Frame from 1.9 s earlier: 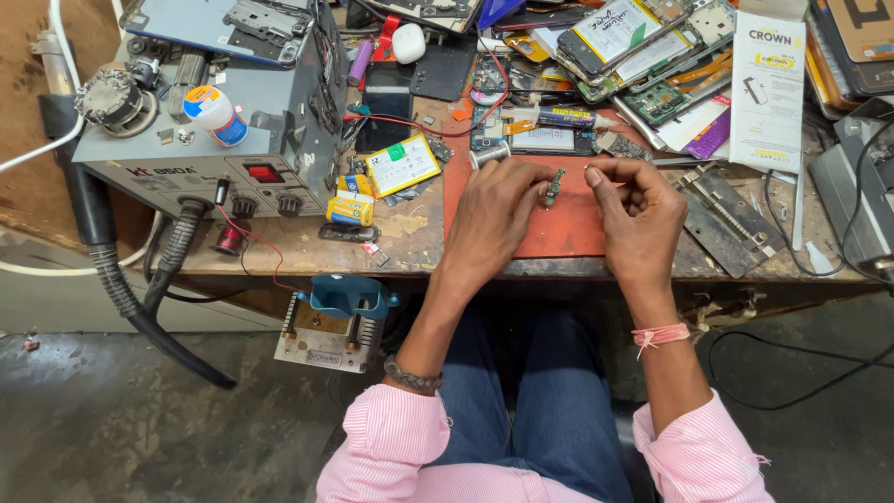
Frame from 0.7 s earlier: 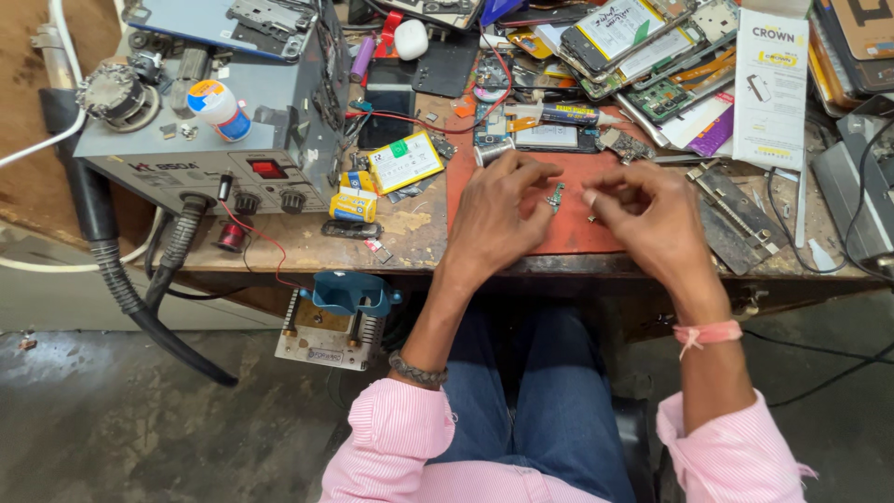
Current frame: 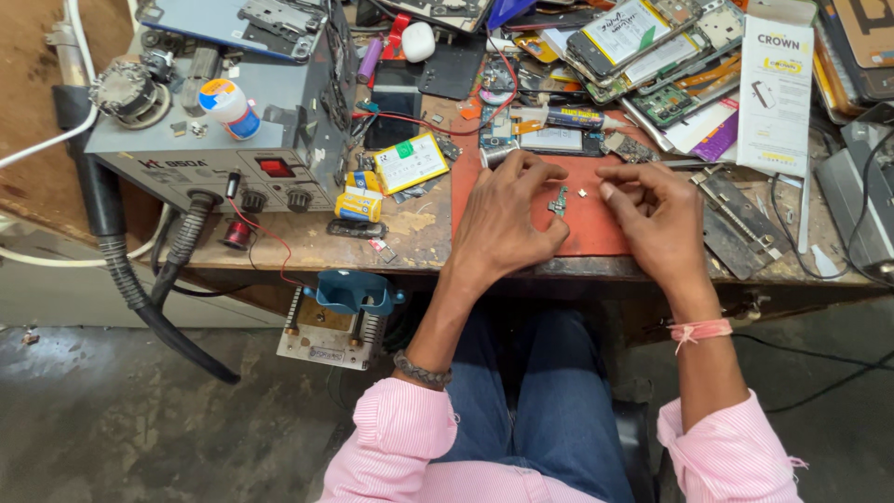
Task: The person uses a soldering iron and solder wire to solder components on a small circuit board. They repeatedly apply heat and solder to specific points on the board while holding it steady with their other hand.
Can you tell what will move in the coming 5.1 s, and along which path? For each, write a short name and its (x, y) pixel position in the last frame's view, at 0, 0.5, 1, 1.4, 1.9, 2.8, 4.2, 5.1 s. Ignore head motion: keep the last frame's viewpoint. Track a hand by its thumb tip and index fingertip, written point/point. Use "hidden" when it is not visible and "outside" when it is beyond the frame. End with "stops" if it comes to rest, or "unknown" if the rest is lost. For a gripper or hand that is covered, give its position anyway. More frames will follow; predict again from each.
small green circuit board: (559, 203) (559, 203) (559, 203) (540, 188) (556, 204) stops
left hand: (553, 219)/(559, 175) (558, 219)/(559, 176) (554, 219)/(561, 173) (548, 202)/(537, 168) (564, 216)/(557, 183) (564, 222)/(560, 187) (564, 218)/(558, 181) (560, 216)/(556, 179)
right hand: (602, 186)/(601, 171) (590, 199)/(588, 176) (598, 184)/(602, 178) (589, 195)/(591, 184) (599, 191)/(599, 179) (587, 192)/(601, 190) (579, 196)/(591, 187) (568, 188)/(579, 179)

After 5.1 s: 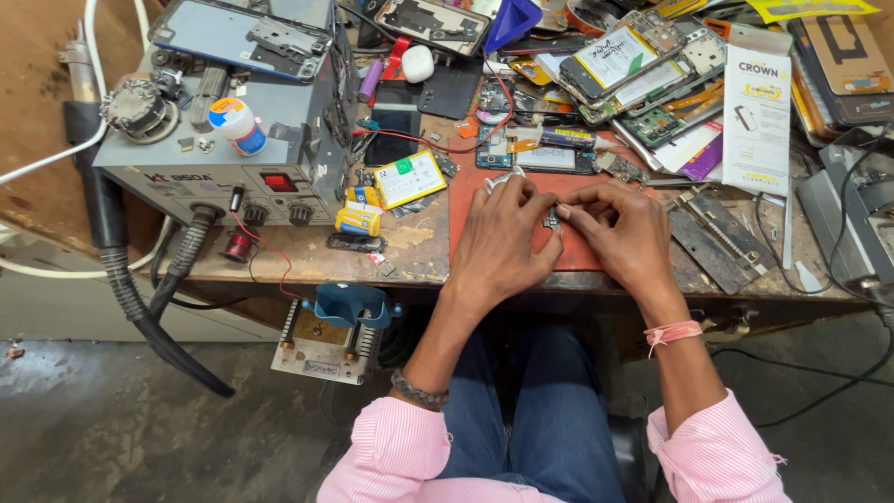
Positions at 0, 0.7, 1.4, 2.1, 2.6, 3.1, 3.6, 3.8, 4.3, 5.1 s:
left hand: (556, 236)/(553, 200) (553, 236)/(553, 178) stops

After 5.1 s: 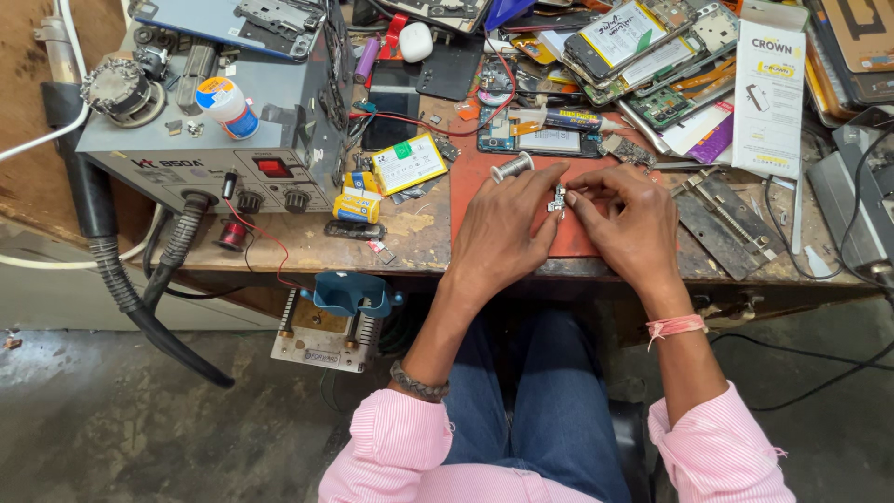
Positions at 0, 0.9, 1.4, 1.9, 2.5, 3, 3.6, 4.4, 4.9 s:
solder wire spool: (511, 168) (511, 168) (511, 168) (511, 168) (511, 168) (516, 168) (518, 170) (542, 157) (559, 169)
left hand: (554, 217)/(561, 161) (553, 215)/(564, 162) (548, 213)/(562, 162) (547, 215)/(561, 163) (522, 171)/(530, 152) (513, 171)/(497, 142) (520, 179)/(508, 155) (532, 171)/(533, 140) (546, 174)/(556, 147)
right hand: (572, 195)/(577, 182) (571, 199)/(575, 186) (578, 198)/(578, 184) (576, 199)/(576, 184) (639, 169)/(644, 165) outside outside/(892, 210) (572, 175)/(601, 129) (566, 192)/(590, 148)

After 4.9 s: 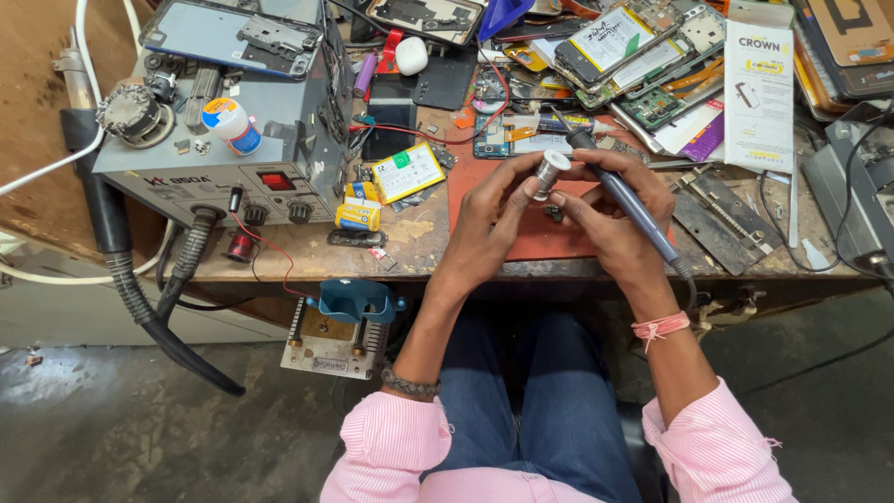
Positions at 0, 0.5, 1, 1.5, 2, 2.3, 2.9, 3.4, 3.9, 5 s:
solder wire spool: (546, 176) (552, 191) (545, 177) (525, 164) (527, 164) (532, 167) (537, 175) (539, 174) (538, 169) (543, 175)
blue soldering iron: (627, 200) (621, 210) (620, 209) (623, 202) (675, 203) (689, 234) (676, 238) (690, 236) (653, 231) (637, 227)
left hand: (536, 181)/(546, 154) (558, 211)/(559, 178) (542, 192)/(548, 162) (534, 185)/(533, 163) (536, 183)/(525, 158) (536, 187)/(528, 154) (540, 193)/(535, 158) (540, 195)/(535, 160) (540, 187)/(536, 157) (537, 193)/(546, 163)
right hand: (558, 197)/(579, 154) (566, 193)/(580, 153) (563, 186)/(574, 153) (571, 176)/(586, 145) (673, 164)/(645, 144) (642, 181)/(642, 169) (620, 209)/(613, 198) (622, 196)/(630, 182) (592, 189)/(598, 162) (578, 198)/(593, 156)

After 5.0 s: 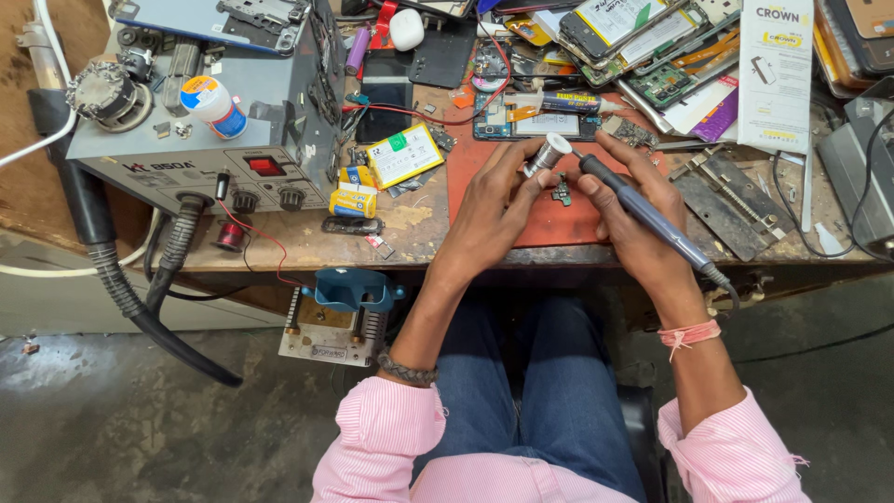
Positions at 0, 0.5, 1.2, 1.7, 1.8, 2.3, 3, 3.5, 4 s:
solder wire spool: (546, 156) (545, 157) (511, 149) stops
blue soldering iron: (644, 211) (643, 208) (645, 214) (640, 219) (640, 222) (621, 218) (618, 212) (622, 213) (613, 221)
left hand: (540, 176)/(549, 144) (545, 174)/(547, 145) (538, 185)/(535, 150) (565, 194)/(557, 172) (571, 205)/(554, 177) (564, 206)/(552, 177) (560, 210)/(548, 182) stops
right hand: (582, 181)/(598, 136) (586, 175)/(596, 143) (585, 180)/(594, 148) (581, 187)/(589, 149) (583, 185)/(591, 145) (571, 187)/(577, 148) (573, 178)/(572, 141) stops

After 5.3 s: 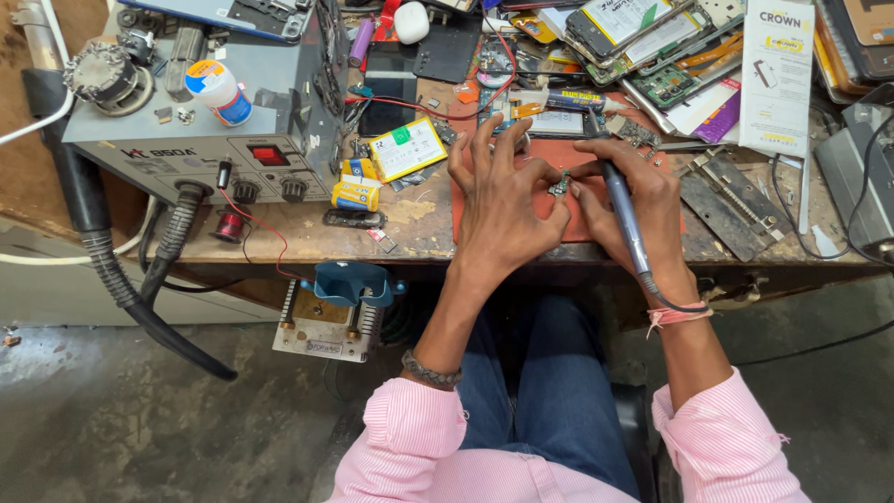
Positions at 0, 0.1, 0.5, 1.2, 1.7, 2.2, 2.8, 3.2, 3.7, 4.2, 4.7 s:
blue soldering iron: (626, 215) (626, 216) (619, 219) (671, 208) (660, 228) (650, 227) (654, 223) (656, 221) stops
left hand: (560, 206)/(552, 186) (561, 206)/(551, 187) (561, 203)/(551, 190) (546, 195)/(539, 173) (551, 182)/(544, 177) (556, 189)/(544, 177) stops
right hand: (575, 187)/(578, 142) (573, 185)/(578, 143) (579, 180)/(580, 139) (629, 152)/(624, 129) (595, 191)/(604, 177) (587, 199)/(598, 190) (591, 194)/(600, 182) (593, 192)/(601, 179) (594, 190)/(602, 175) (594, 194)/(604, 182) (594, 197)/(603, 186)

